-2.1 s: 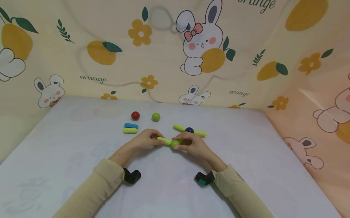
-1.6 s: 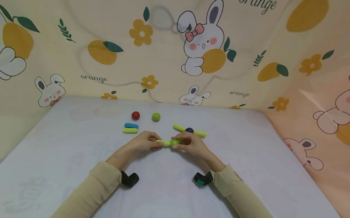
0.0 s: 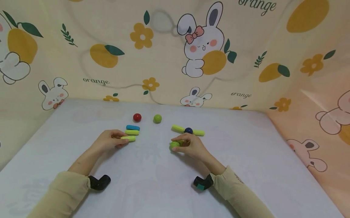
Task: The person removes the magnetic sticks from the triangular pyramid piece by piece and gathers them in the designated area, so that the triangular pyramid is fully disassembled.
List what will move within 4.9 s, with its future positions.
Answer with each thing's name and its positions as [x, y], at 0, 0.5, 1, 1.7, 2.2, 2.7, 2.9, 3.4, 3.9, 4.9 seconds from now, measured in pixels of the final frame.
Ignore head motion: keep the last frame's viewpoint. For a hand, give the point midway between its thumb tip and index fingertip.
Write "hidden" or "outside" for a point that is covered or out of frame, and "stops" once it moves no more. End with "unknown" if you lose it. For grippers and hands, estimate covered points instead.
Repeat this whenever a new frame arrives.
green magnetic ball: [174, 147] [175, 146] [173, 144] [172, 144] [167, 142] [166, 141] [165, 142] [165, 143] [165, 146] [171, 126]
yellow-green magnetic stick: [178, 129] [180, 129] [180, 129] [181, 129] [183, 131] [181, 132] [181, 131] [180, 132] [179, 133] [189, 134]
dark blue magnetic ball: [189, 131] [190, 132] [190, 133] [190, 135] [189, 139] [188, 139] [188, 139] [187, 139] [187, 141] [198, 141]
left hand: [131, 139] [130, 136] [137, 134] [160, 137] [167, 140] [171, 141] [171, 141] [170, 142] [170, 145] [175, 127]
right hand: [176, 145] [176, 145] [175, 143] [187, 136] [185, 139] [183, 140] [183, 140] [182, 140] [182, 142] [194, 142]

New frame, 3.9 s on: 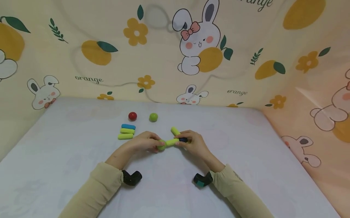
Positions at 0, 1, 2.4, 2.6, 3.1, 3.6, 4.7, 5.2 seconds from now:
green magnetic ball: [161, 145] [167, 125] [171, 120] stops
yellow-green magnetic stick: [172, 142] [184, 141] [183, 144] [183, 144] [183, 144] [178, 146] [171, 148] [171, 148]
yellow-green magnetic stick: [176, 131] [186, 132] [185, 133] [185, 134] [186, 133] [178, 134] [166, 137] [166, 139]
yellow-green magnetic stick: hidden hidden [201, 153] [201, 153] [201, 152] [196, 148] [187, 142] [186, 141]
dark blue magnetic ball: [183, 139] [194, 140] [194, 141] [194, 141] [194, 141] [187, 140] [177, 139] [177, 139]
left hand: [166, 144] [171, 125] [173, 124] [172, 129] [169, 136] [167, 136] stops
right hand: [179, 141] [190, 140] [192, 140] [195, 140] [196, 140] [190, 139] [180, 138] [179, 138]

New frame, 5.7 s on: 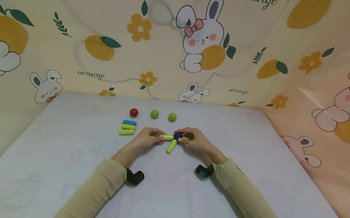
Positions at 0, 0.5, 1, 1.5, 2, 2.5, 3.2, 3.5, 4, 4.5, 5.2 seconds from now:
yellow-green magnetic stick: [172, 147] [172, 146] [172, 147] [171, 146] [171, 146] [170, 145] [168, 143] [167, 142] [167, 140] stops
yellow-green magnetic stick: [166, 137] [159, 141] [144, 142] [132, 140] [126, 137] stops
left hand: [168, 136] [161, 139] [145, 141] [134, 138] [127, 136] [125, 134] [133, 128] [142, 131] [154, 136] [165, 139] [167, 139]

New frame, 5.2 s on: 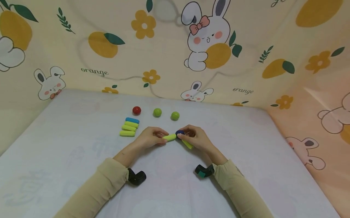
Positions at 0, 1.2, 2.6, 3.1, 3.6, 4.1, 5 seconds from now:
yellow-green magnetic stick: [170, 137] [170, 137] [145, 132] [137, 130] [131, 133] [128, 137] [127, 136]
left hand: [170, 138] [170, 137] [146, 133] [138, 132] [132, 134] [128, 137] [124, 133]

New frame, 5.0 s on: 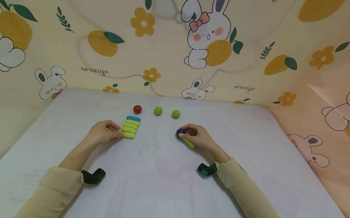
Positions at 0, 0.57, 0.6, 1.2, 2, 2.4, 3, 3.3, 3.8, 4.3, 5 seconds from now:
yellow-green magnetic stick: [189, 142] [188, 139] [188, 139] [188, 140] [183, 139] [180, 138] [176, 137] [176, 138] [176, 138] [184, 138] [185, 139]
dark blue magnetic ball: [180, 133] [179, 136] [179, 136] [178, 137] [171, 137] [168, 136] [165, 134] [165, 134] [164, 135] [162, 135] [168, 128]
left hand: [125, 131] [135, 127] [136, 127] [150, 131] [162, 134] [168, 135] [170, 134] [170, 134] [171, 135] [167, 135] [173, 128]
right hand: [183, 132] [186, 135] [186, 136] [190, 141] [183, 139] [180, 138] [177, 137] [177, 137] [177, 138] [185, 138] [187, 139]

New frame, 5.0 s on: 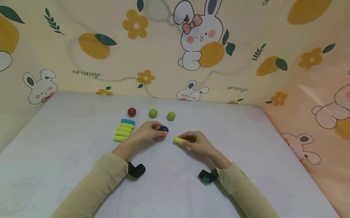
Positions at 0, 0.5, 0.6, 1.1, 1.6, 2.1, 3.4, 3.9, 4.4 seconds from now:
yellow-green magnetic stick: [180, 141] [189, 144] [190, 145] [191, 145] [193, 146] [194, 146] [192, 144] [189, 141] [180, 140]
dark blue magnetic ball: [164, 130] [177, 124] [180, 124] [188, 119] [192, 117] [192, 119] stops
left hand: [168, 130] [181, 123] [184, 122] [192, 118] [197, 117] [197, 118] [186, 126] [179, 129] [167, 133]
right hand: [182, 140] [190, 144] [191, 144] [192, 144] [195, 146] [196, 146] [193, 143] [190, 140] [180, 140]

